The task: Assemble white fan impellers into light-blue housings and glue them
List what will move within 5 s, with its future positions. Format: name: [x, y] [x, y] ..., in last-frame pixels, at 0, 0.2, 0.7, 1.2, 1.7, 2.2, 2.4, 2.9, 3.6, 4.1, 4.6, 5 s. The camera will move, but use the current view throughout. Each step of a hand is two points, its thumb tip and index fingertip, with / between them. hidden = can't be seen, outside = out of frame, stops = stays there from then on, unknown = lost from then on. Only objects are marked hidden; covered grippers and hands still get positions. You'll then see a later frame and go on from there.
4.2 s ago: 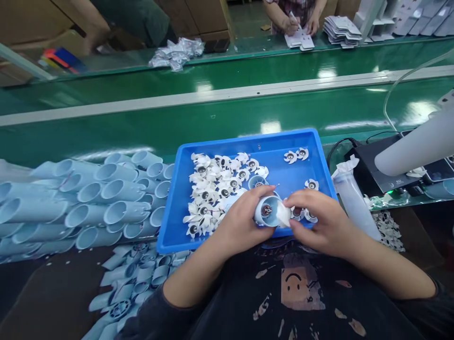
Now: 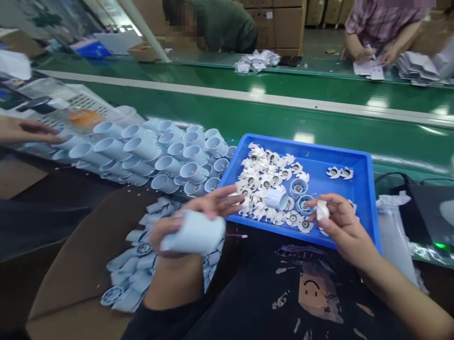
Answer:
light-blue cylindrical housing: [194, 233] [290, 233] [329, 239] [308, 218] [306, 232] [320, 228] [318, 247] [324, 237] [326, 250] [334, 239] [327, 233] [315, 209]
white fan impeller: [323, 214] [312, 209] [346, 215] [363, 218] hidden hidden hidden hidden hidden hidden hidden [342, 228]
left hand: [184, 223]/[216, 224] [291, 212]/[307, 225] [329, 215]/[345, 232] [302, 250]/[312, 194] [314, 242]/[313, 230] [312, 221]/[314, 211] [319, 247]/[314, 239] [320, 230]/[330, 218] [322, 272]/[337, 239] [328, 247]/[343, 227] [331, 245]/[348, 238] [314, 228]/[304, 184]
right hand: [319, 217]/[317, 200] [312, 213]/[308, 197] [343, 213]/[342, 200] [372, 218]/[357, 209] [315, 236]/[310, 230] [324, 227]/[319, 236] [321, 248]/[328, 255] [321, 226]/[322, 236] [334, 247]/[327, 253] [333, 254]/[329, 253] [335, 198]/[311, 202] [346, 212]/[327, 209]

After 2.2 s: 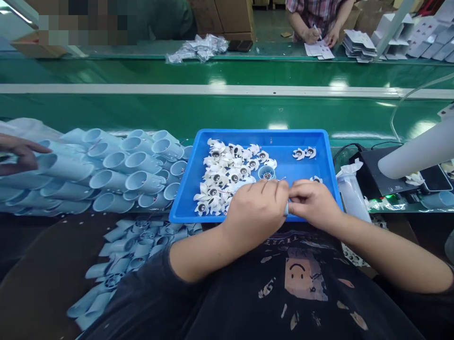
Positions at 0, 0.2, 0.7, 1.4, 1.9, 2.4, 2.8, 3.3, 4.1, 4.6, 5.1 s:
light-blue cylindrical housing: [285, 206] [287, 222] [287, 213] [278, 221] [285, 209] [288, 207] [268, 187] [274, 198] [271, 205] [273, 209] [274, 209]
white fan impeller: hidden hidden hidden hidden hidden hidden [303, 200] [311, 197] [287, 211] [285, 216] hidden
left hand: [276, 201]/[279, 191] [287, 222]/[283, 217] [283, 207]/[291, 193] [282, 241]/[289, 209] [285, 218]/[295, 198] [293, 217]/[306, 206] [269, 205]/[254, 165] [275, 215]/[275, 186] [277, 224]/[279, 190] [278, 233]/[281, 191] [287, 236]/[285, 191]
right hand: [285, 203]/[285, 212] [284, 222]/[295, 227] [281, 202]/[287, 212] [290, 217]/[289, 224] [291, 223]/[293, 225] [296, 175]/[276, 184] [303, 185]/[290, 187] [304, 201]/[295, 184] [291, 208]/[284, 204] [286, 215]/[279, 208] [283, 209]/[282, 210]

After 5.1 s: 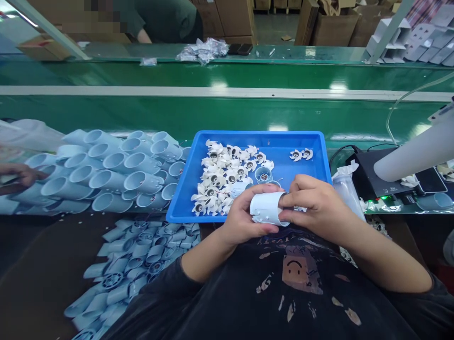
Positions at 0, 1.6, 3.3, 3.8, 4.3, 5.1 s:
light-blue cylindrical housing: [268, 209] [287, 207] [285, 163] stops
light-blue cylindrical housing: hidden hidden hidden hidden [183, 246] [260, 201]
right hand: [275, 209]/[275, 210] [290, 175]/[277, 182] unknown

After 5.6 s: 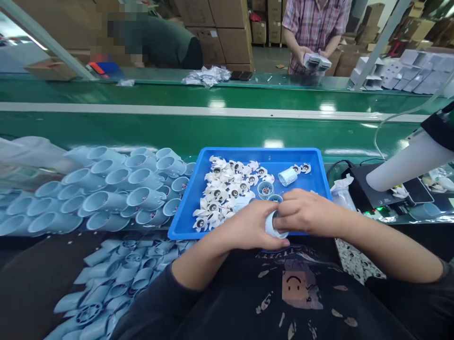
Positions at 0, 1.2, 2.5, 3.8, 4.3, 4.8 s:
light-blue cylindrical housing: [275, 224] hidden outside hidden hidden hidden
white fan impeller: hidden hidden [301, 211] [278, 207] stops
right hand: [273, 221]/[273, 224] [299, 187]/[275, 191] [299, 197]/[293, 198] [278, 212]/[280, 196] [276, 211]/[275, 197] [279, 210]/[274, 192]

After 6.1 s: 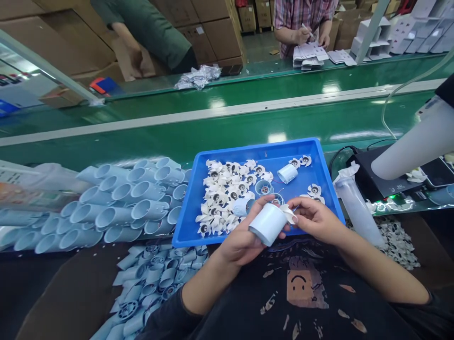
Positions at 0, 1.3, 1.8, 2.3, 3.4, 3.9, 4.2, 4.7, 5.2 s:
light-blue cylindrical housing: [268, 224] [279, 231] [282, 223] [277, 213] [387, 274] [310, 189] [283, 200] [301, 196] [316, 220]
white glue dispenser with green cap: [415, 146] [415, 146] [415, 146] [415, 146] [415, 146] [415, 146] [415, 146] [422, 147] [401, 130]
left hand: [269, 243]/[273, 198] [295, 248]/[291, 222] [292, 232]/[285, 211] [289, 220]/[283, 197] [262, 182]/[290, 179] [296, 212]/[300, 184] [286, 220]/[290, 184] [305, 209]/[306, 188] [328, 229]/[329, 205]
right hand: [288, 218]/[285, 208] [279, 232]/[288, 234] [282, 217]/[291, 226] [282, 241]/[278, 214] [291, 227]/[280, 210] [317, 180]/[304, 178] [382, 215]/[358, 190] [445, 161]/[432, 113] unknown

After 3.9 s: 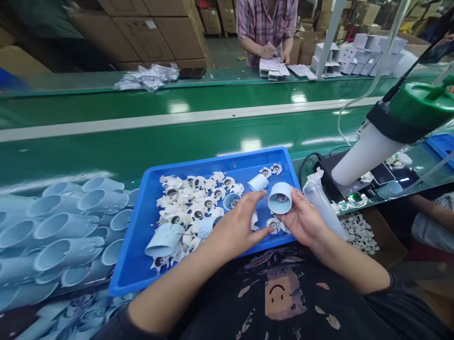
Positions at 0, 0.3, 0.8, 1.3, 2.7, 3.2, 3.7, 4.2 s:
light-blue cylindrical housing: [280, 198] [253, 212] [272, 207] [290, 235] [222, 213] [201, 218] [206, 225] [203, 239]
white glue dispenser with green cap: [367, 153] [367, 153] [366, 154] [344, 143] [342, 150] stops
white fan impeller: hidden hidden hidden hidden [285, 207] [284, 210] [267, 220] [240, 235]
left hand: [268, 224]/[270, 194] [254, 239]/[257, 198] [277, 220]/[276, 198] [297, 239]/[296, 215] [240, 224]/[236, 200] [231, 226]/[227, 201] [231, 235]/[225, 209] [245, 238]/[247, 219]
right hand: [285, 190]/[274, 188] [335, 223]/[317, 200] [376, 171]/[366, 130] unknown

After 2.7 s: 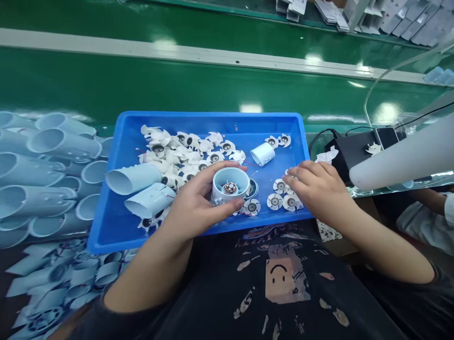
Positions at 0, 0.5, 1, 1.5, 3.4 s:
light-blue cylindrical housing: [231, 186] [200, 187] [207, 198] [204, 220] hidden
white glue dispenser with green cap: [411, 158] [411, 158] [411, 158] [411, 158] [398, 123]
white fan impeller: [292, 186] [288, 189] [271, 197] [243, 210] hidden
left hand: [244, 198]/[240, 170] [233, 199]/[228, 169] [232, 208]/[226, 178] [247, 213]/[251, 194] [292, 212]/[299, 179]
right hand: [295, 187]/[288, 181] [293, 194]/[287, 200] [278, 193]/[281, 188] [245, 211]/[239, 206] unknown

